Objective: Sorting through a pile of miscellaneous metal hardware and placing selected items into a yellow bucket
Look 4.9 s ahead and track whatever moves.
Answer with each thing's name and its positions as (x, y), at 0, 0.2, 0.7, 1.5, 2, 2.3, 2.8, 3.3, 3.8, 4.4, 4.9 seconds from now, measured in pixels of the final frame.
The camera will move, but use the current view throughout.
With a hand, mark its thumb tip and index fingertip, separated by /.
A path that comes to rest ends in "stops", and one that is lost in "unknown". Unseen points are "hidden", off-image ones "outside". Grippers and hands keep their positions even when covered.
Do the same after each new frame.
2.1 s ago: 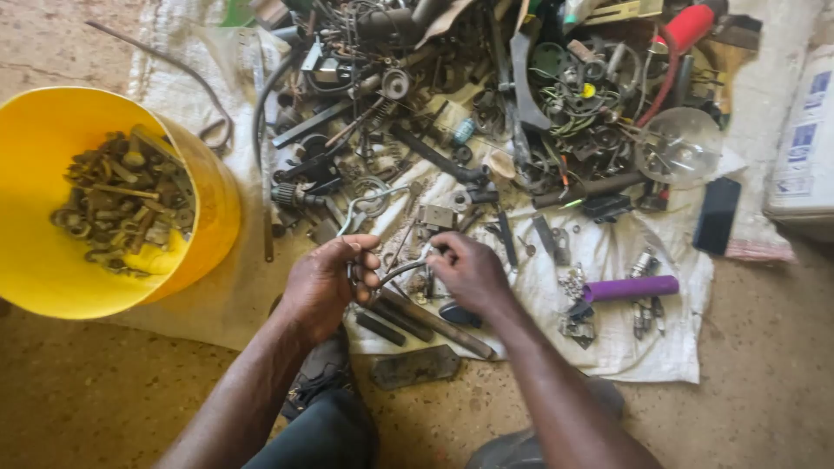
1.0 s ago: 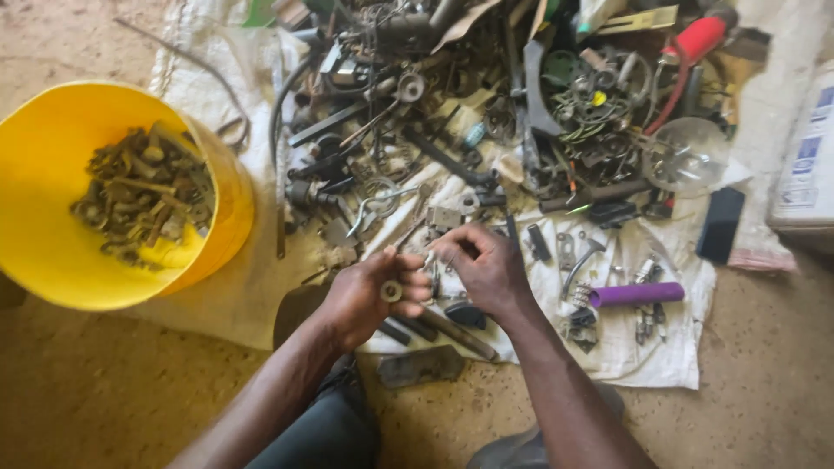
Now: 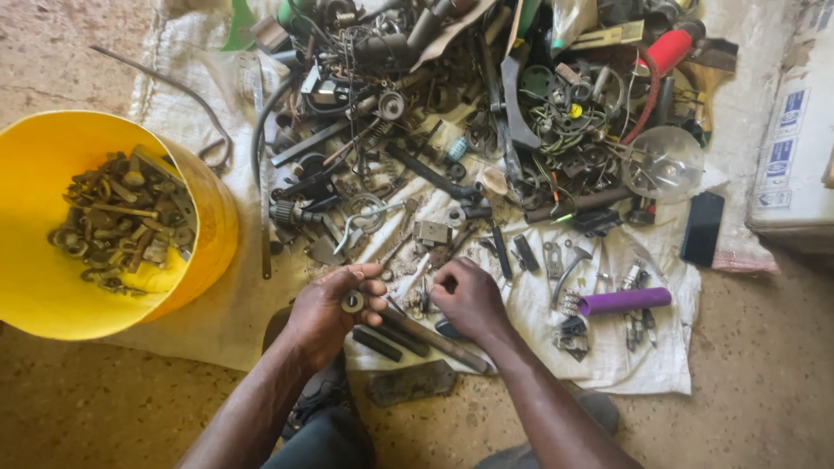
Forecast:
thick round metal washer: (352, 301) (348, 299) (377, 297) (228, 273) (104, 254) stops
flat metal lock plate: (431, 233) (431, 233) (431, 233) (431, 233) (431, 233) (438, 227) (432, 212) stops
black L-shaped bar: (431, 175) (431, 175) (431, 175) (431, 175) (431, 175) (431, 175) (431, 175) (431, 175) (431, 175) (431, 175) (437, 228)
left hand: (362, 277)/(380, 271) (356, 274)/(375, 267) (374, 254)/(399, 265) (31, 186)/(42, 190) (330, 245)/(345, 229) (339, 271)/(352, 257) (335, 269)/(346, 255) (383, 305)/(389, 300) (374, 278)/(383, 268) (367, 256)/(389, 264) (366, 265)/(390, 276)
right hand: (434, 289)/(436, 281) (464, 249)/(464, 232) (421, 288)/(397, 261) (397, 234)/(411, 207) (452, 229)/(460, 216) (444, 246)/(456, 220) (426, 249)/(423, 243) (445, 250)/(447, 245) (433, 294)/(432, 287) (426, 249)/(403, 242) (449, 246)/(440, 226)

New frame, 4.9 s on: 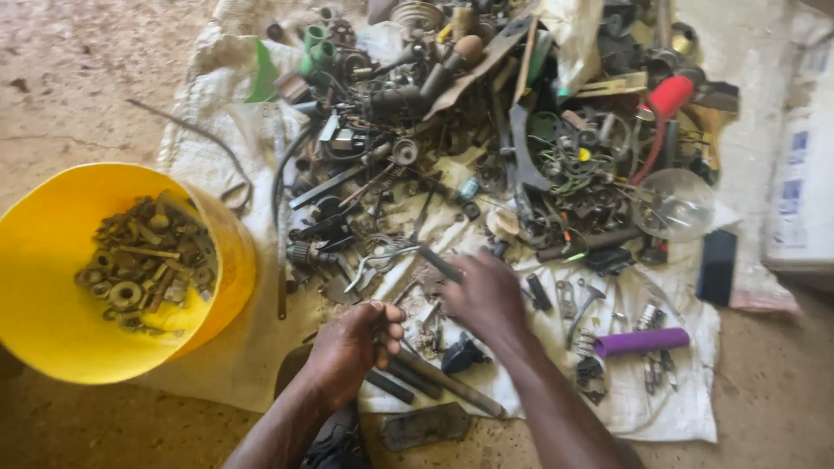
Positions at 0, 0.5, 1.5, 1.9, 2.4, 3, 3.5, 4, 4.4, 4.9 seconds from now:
black L-shaped bar: (446, 267) hidden hidden (516, 319) stops
long hacksaw blade: hidden hidden hidden (527, 188) (710, 315) (608, 281) stops
metal pulley with spring and rods: (404, 151) (404, 151) (402, 154) (404, 154) (404, 154) (387, 119) (413, 184) (393, 213) (424, 211) (479, 225)
left hand: (376, 306)/(400, 318) (360, 307)/(381, 316) (342, 310)/(367, 304) (368, 301)/(391, 303) (379, 305)/(397, 306) (361, 300)/(384, 301) (361, 283)/(382, 280) (370, 285)/(396, 286) (371, 283)/(396, 287) (358, 285)/(382, 288)
right hand: (458, 285)/(449, 264) (409, 204)/(400, 194) (381, 172)/(409, 162) (493, 193)/(489, 172) (710, 235)/(697, 242) (374, 98)/(379, 113) (443, 178)/(438, 169) (391, 227)/(387, 207) (421, 212)/(418, 190) (497, 219)/(487, 218)

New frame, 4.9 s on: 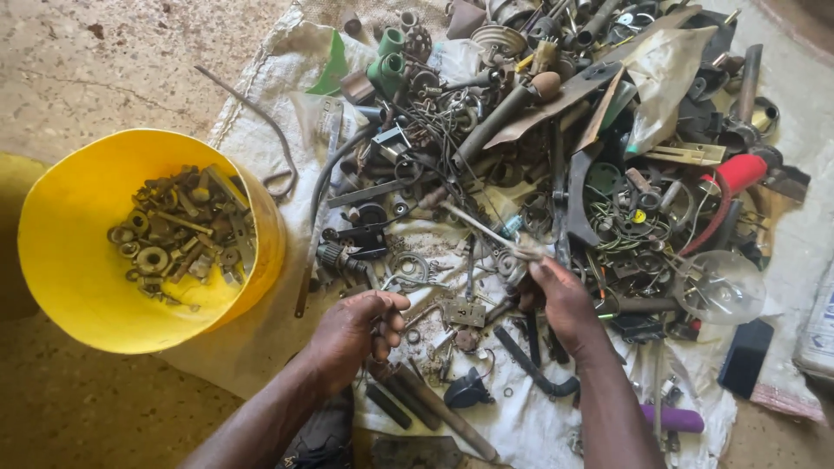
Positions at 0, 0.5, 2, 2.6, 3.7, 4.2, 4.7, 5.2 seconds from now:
metal pulley with spring and rods: (515, 263) (498, 264) (625, 242) stops
left hand: (383, 301)/(406, 308) (395, 304)/(418, 314) (394, 306)/(416, 314) (394, 303)/(419, 310) (418, 318)/(435, 314) (390, 285)/(410, 282) (386, 287)/(406, 283) (403, 292)/(422, 288)
right hand: (537, 264)/(524, 258) (476, 267)/(500, 232) (412, 246)/(413, 207) (449, 190)/(460, 206) (703, 418)/(696, 420) (463, 232)/(455, 216) (458, 236)/(460, 229) (463, 253)/(461, 244)

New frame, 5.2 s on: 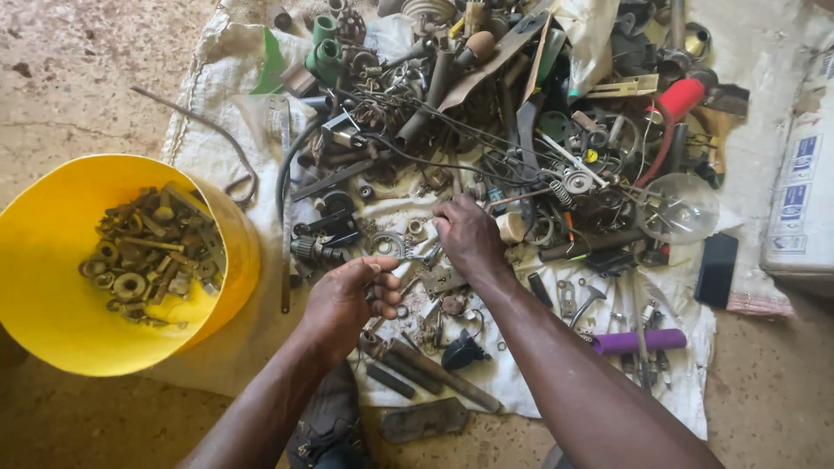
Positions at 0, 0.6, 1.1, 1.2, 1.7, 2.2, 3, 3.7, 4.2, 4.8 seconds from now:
left hand: (377, 269)/(396, 263) (370, 278)/(394, 278) (375, 256)/(399, 264) (388, 265)/(414, 270) (393, 315)/(410, 291) (384, 303)/(402, 285) (367, 286)/(385, 276) (359, 286)/(371, 266) (358, 279)/(371, 265) (338, 275)/(344, 257)
right hand: (433, 225)/(430, 217) (419, 190)/(427, 172) (384, 273)/(390, 252) (436, 245)/(433, 245) (442, 245)/(436, 218) (441, 203)/(431, 178) (405, 175)/(395, 171) (401, 279)/(390, 249) (447, 253)/(442, 243) (384, 252)/(387, 245)

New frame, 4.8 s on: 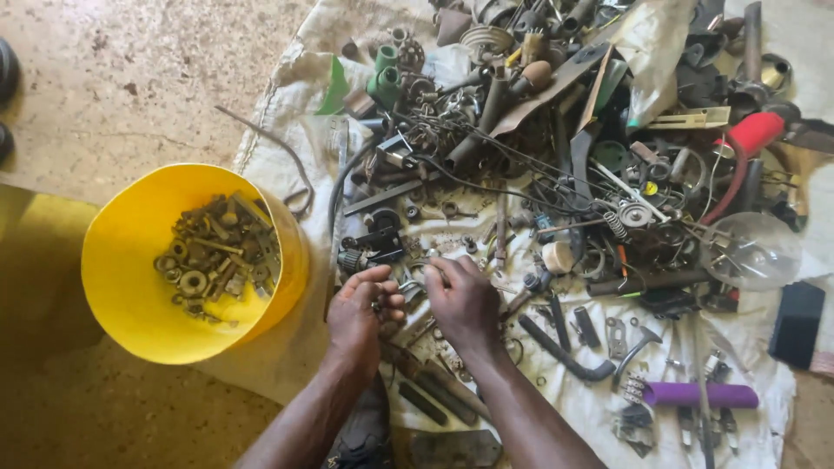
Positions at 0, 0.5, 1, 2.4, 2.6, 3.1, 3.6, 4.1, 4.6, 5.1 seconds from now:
small silver latch: hidden hidden hidden (440, 306) (441, 305) (473, 327) (523, 295) hidden hidden hidden
left hand: (381, 288)/(387, 271) (378, 289)/(386, 270) (390, 289)/(402, 276) (427, 305)/(437, 294) (425, 303)/(436, 294) (410, 294)/(420, 280) (193, 223)/(193, 205) (393, 270)/(417, 260) (419, 303)/(430, 290) (409, 304)/(419, 288)
right hand: (427, 270)/(430, 263) (447, 297)/(444, 302) (449, 290)/(455, 279) (445, 314)/(449, 294) (449, 314)/(451, 297) (474, 314)/(481, 300) (540, 299)/(530, 288) (460, 306)/(453, 290) (486, 343)/(484, 327) (468, 352)/(465, 329)

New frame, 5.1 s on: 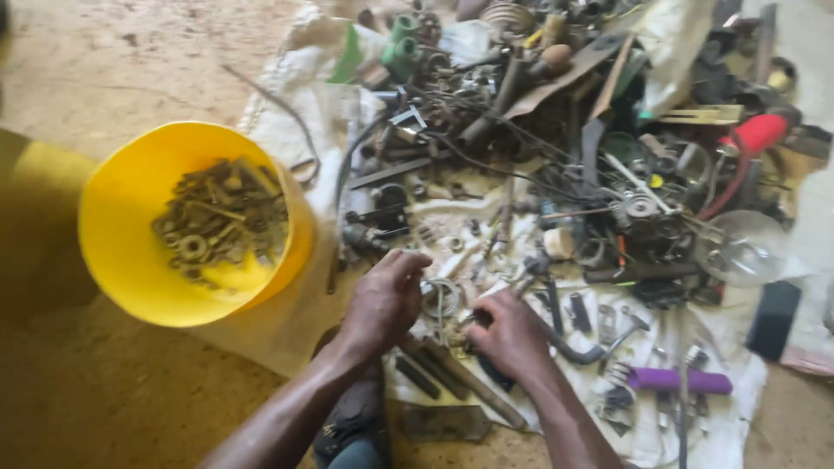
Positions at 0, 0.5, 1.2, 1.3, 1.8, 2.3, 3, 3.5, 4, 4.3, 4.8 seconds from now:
short metal pin fitting: hidden hidden hidden hidden hidden hidden hidden hidden (478, 323) (496, 301) (491, 297)
left hand: (421, 279)/(433, 264) (418, 309)/(434, 285) (462, 299)/(460, 296) (458, 297)/(458, 299) (442, 285)/(429, 267) (422, 285)/(436, 262) (425, 292)/(438, 271) (413, 263)/(425, 252) (411, 277)/(422, 259) (439, 299)/(450, 293) (475, 311)/(473, 302)
right hand: (472, 330)/(470, 308) (494, 322)/(491, 301) (494, 329)/(494, 328) (504, 330)/(503, 328) (502, 345)/(494, 342) (494, 338)/(489, 329) (507, 329)/(506, 323) (486, 284)/(481, 265) (470, 340)/(485, 340) (494, 310)/(486, 304) (496, 298)/(487, 292)

